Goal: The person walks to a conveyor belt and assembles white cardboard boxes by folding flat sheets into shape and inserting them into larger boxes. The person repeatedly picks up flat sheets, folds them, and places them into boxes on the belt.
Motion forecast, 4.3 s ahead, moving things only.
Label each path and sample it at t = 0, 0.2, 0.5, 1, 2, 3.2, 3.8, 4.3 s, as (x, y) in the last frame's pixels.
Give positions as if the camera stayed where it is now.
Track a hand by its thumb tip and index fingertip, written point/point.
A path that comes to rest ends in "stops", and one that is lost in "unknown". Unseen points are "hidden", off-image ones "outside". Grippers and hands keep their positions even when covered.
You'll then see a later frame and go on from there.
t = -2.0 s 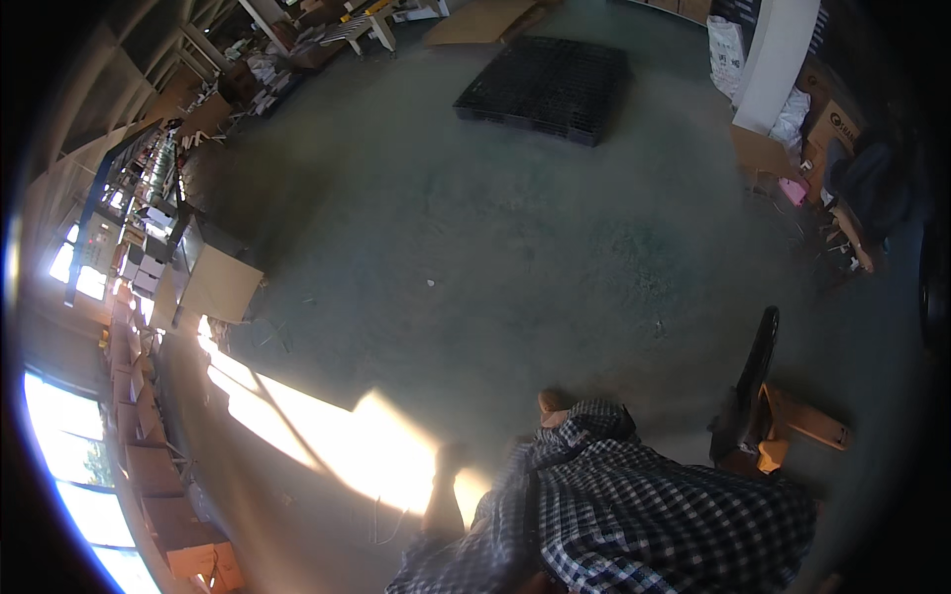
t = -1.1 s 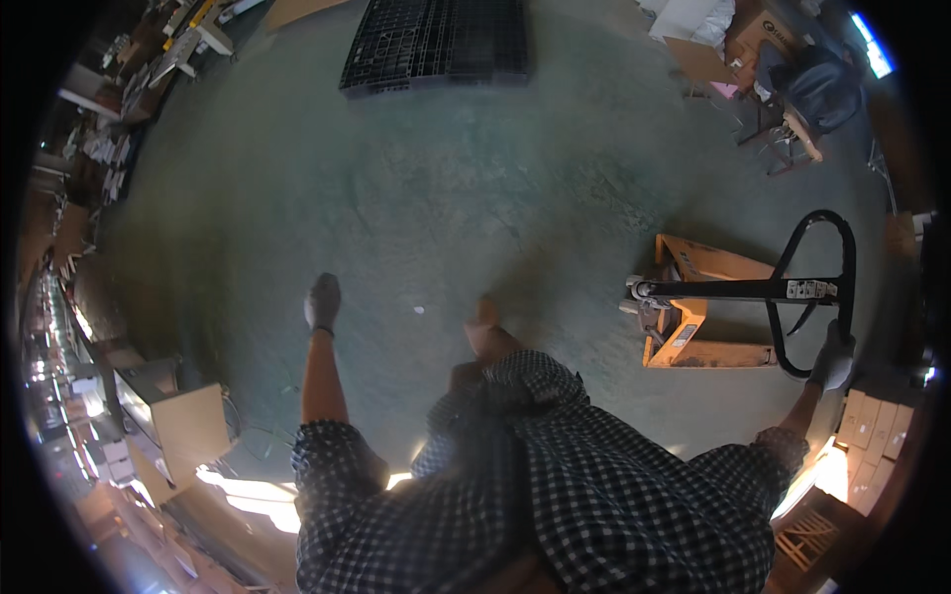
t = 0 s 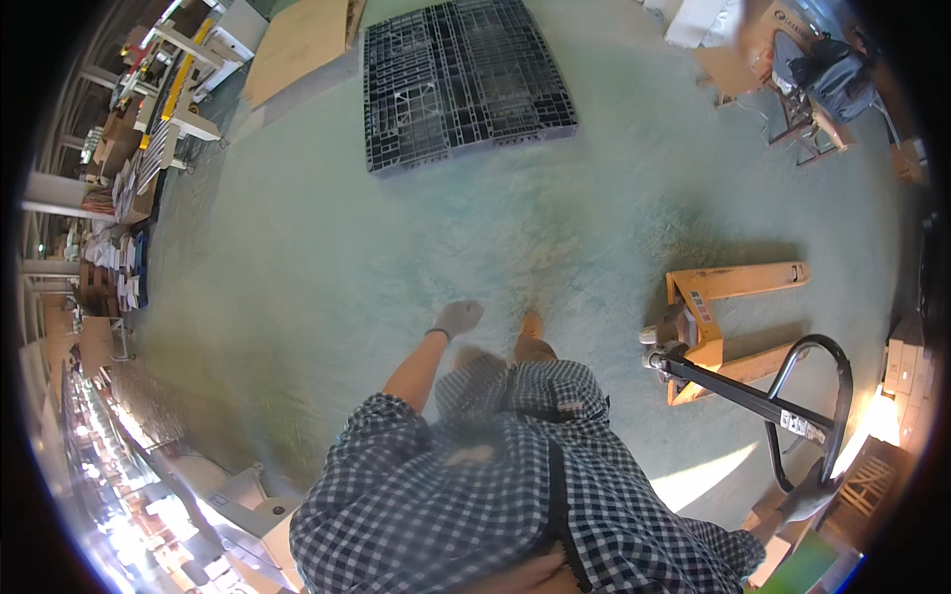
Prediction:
orange pallet jack: (706, 334) (735, 194) stops
black plastic pallet: (464, 77) (464, 77) (464, 77) (464, 77) (449, 105) (490, 75) stops
left hand: (479, 310)/(474, 309) (441, 306)/(439, 312) (407, 261)/(410, 269) (432, 180)/(424, 165) (432, 191)/(429, 177) (371, 87)/(360, 78) (279, 208)/(288, 212) (280, 231)/(284, 237)
right hand: (822, 462)/(838, 474) (717, 468)/(732, 476) (566, 334)/(575, 336) (505, 154)/(507, 137) (507, 190)/(509, 174) (356, 75)/(333, 96) (389, 87)/(393, 109) (359, 91)/(358, 102)

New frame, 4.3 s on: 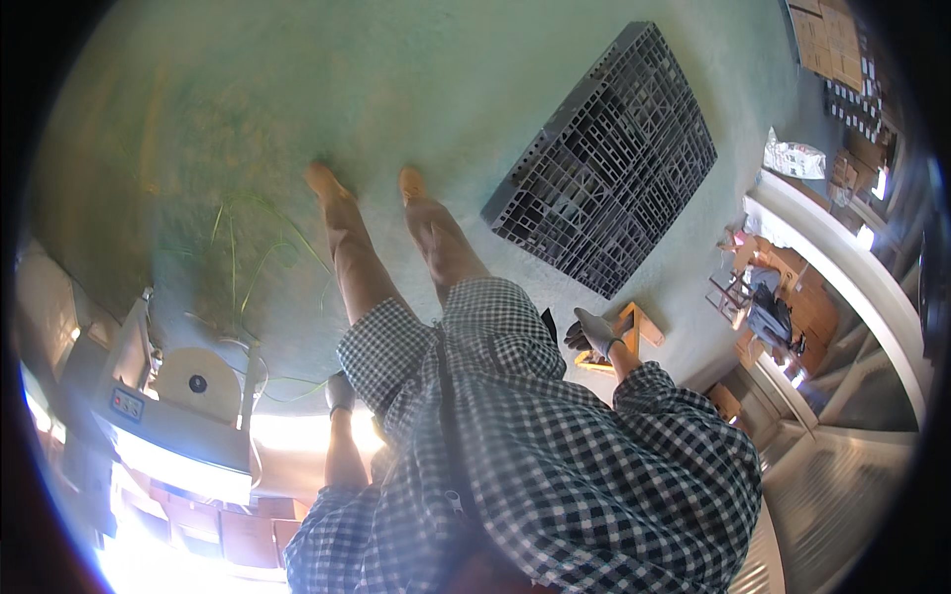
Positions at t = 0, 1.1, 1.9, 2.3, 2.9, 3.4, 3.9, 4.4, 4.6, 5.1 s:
left hand: (349, 372)/(351, 376) (173, 163)/(189, 173) unknown
right hand: (574, 307)/(565, 335) (315, 50)/(331, 57) unknown

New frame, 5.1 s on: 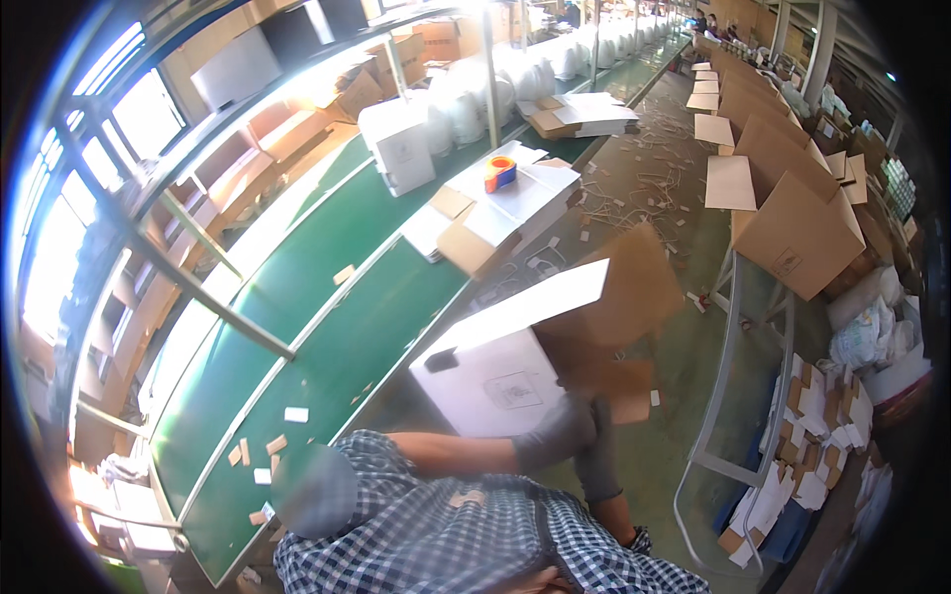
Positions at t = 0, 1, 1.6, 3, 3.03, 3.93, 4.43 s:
white cardboard box: (513, 371) (655, 165) (544, 144) (565, 79) (569, 79) (550, 104) (537, 136)
orange tape dispenser: (501, 174) (502, 169) (387, 307) hidden hidden (429, 216) (429, 216)
filled white plastic bag: (434, 122) (434, 122) (434, 122) (467, 67) (471, 68) (502, 70) (529, 65)
left hand: (584, 416)/(582, 406) (507, 192)/(504, 180) (386, 302)/(370, 299) (463, 102)/(454, 100) (465, 101)/(456, 99) (481, 80)/(472, 79) (480, 73)/(481, 63)
right hand: (604, 403)/(577, 396) (695, 173)/(693, 179) (609, 144)/(599, 127) (574, 80)/(577, 87) (574, 79)/(577, 86) (542, 88)/(541, 98) (539, 99)/(537, 109)

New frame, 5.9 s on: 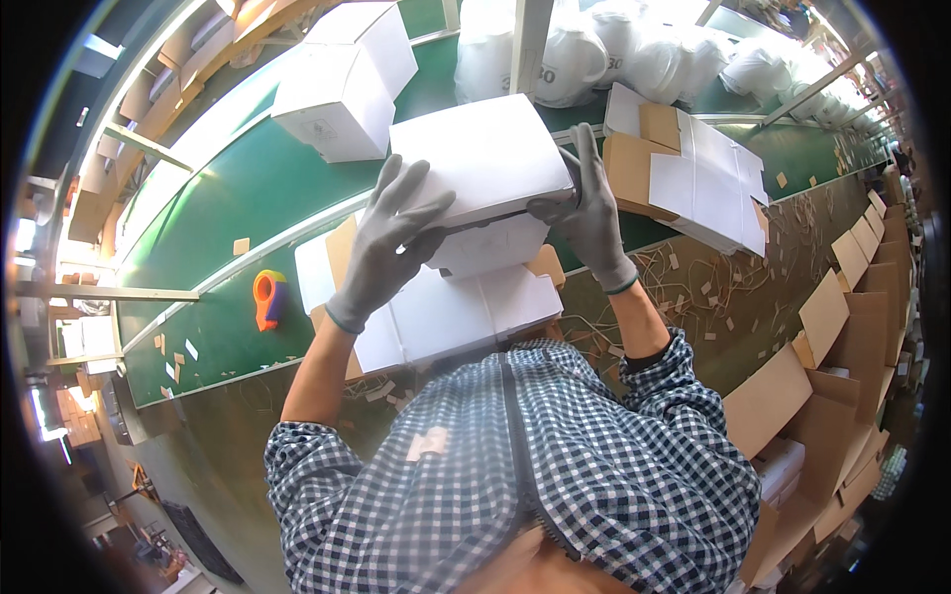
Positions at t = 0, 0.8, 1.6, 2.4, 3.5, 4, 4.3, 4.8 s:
white cardboard box: (478, 178) (485, 195) (403, 92) (398, 67) (407, 48) (402, 39) (401, 54) (401, 54)
white cardboard box: (369, 37) (369, 37) (369, 37) (321, 41) stops
white cardboard box: (333, 101) (333, 101) (333, 101) (333, 101) (319, 115) (330, 123) (328, 112) (334, 136)
bundle of flat white boxes: (431, 304) (431, 304) (431, 304) (431, 304) (431, 304) (431, 304) (431, 304) (429, 279)
left hand: (441, 238)/(449, 196) (454, 271)/(454, 236) (375, 116)/(378, 92) (307, 56)/(285, 71) (294, 66)/(285, 69) (296, 61)/(298, 75) (278, 113)/(290, 120) (271, 146)/(251, 150)
right hand: (532, 195)/(551, 141) (552, 225)/(560, 195) (451, 97)/(459, 97) (438, 58)/(437, 65) (437, 26)/(445, 34) (428, 13)/(435, 22) (444, 139)/(457, 115) (532, 243)/(556, 235)

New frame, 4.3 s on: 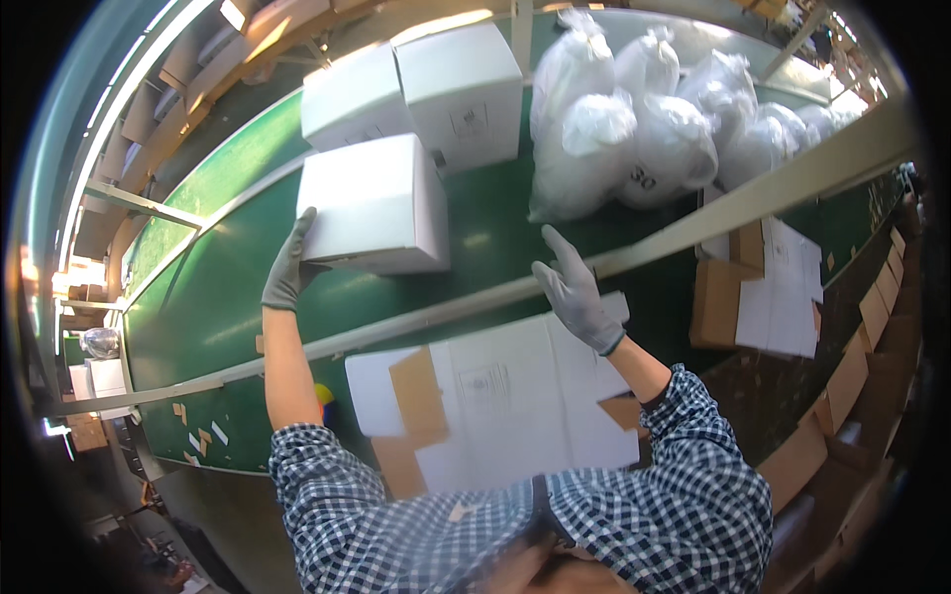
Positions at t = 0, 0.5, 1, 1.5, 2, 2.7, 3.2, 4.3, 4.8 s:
white cardboard box: (374, 205) (384, 235) stops
bundle of flat white boxes: (490, 404) (493, 390) (498, 394) (496, 400) (494, 440) (489, 446) (487, 442) (477, 448) (434, 423)
left hand: (304, 203)/(319, 201) (300, 250)/(272, 247) (454, 477)/(424, 488) (548, 459)/(557, 446) (475, 519)/(477, 499) (521, 531)/(515, 517) (504, 519)/(500, 507) (476, 564)/(462, 543) (442, 515)/(417, 505)
right hand: (538, 265)/(551, 229) (614, 372)/(633, 353) (618, 357)/(638, 319) (521, 326)/(540, 291) (581, 401)/(571, 412) (606, 440)/(597, 424) (583, 425)/(580, 412) (614, 426)/(600, 391) (606, 413)/(579, 343)

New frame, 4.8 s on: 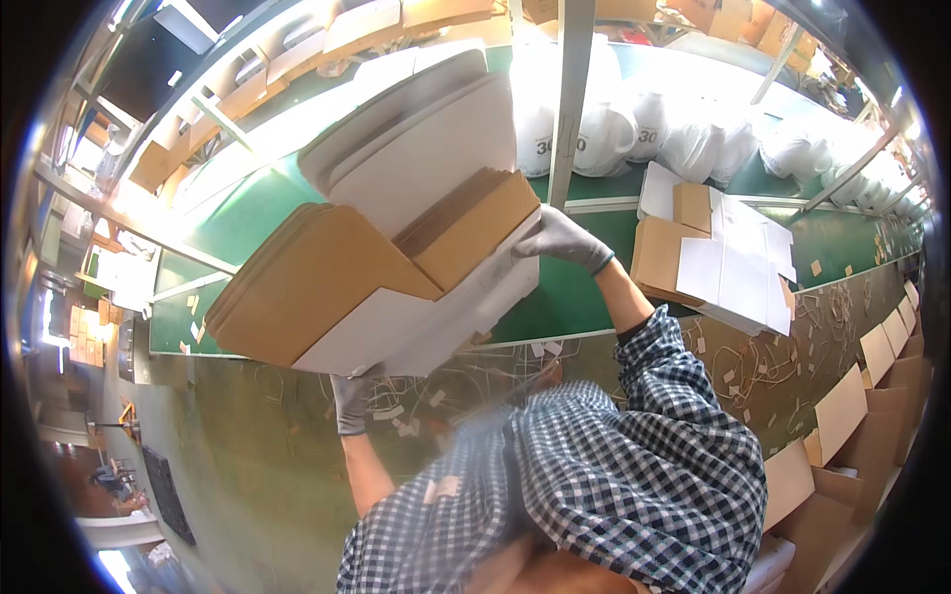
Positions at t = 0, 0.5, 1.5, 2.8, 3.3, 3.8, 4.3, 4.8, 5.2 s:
bundle of flat white boxes: (394, 245) (348, 270) (412, 336) (441, 314) stops
white folding carton: hidden hidden (431, 366) (773, 348) (745, 276) (666, 255) (678, 254) (660, 295) (696, 316)
left hand: (378, 362)/(361, 347) (334, 392)/(322, 379) (388, 409)/(408, 410) (820, 252)/(827, 206) (724, 322)/(694, 297) (636, 228)/(613, 240) (673, 193)/(641, 140) (681, 378)/(692, 321) (626, 296)/(606, 261)
right hand: (513, 248)/(501, 200) (490, 246)/(469, 193) (467, 354)/(447, 307) (772, 271)/(784, 196) (803, 261)/(814, 234) (735, 267)/(744, 217) (701, 293)/(710, 245) (712, 226)/(675, 227) (717, 242)/(691, 247)

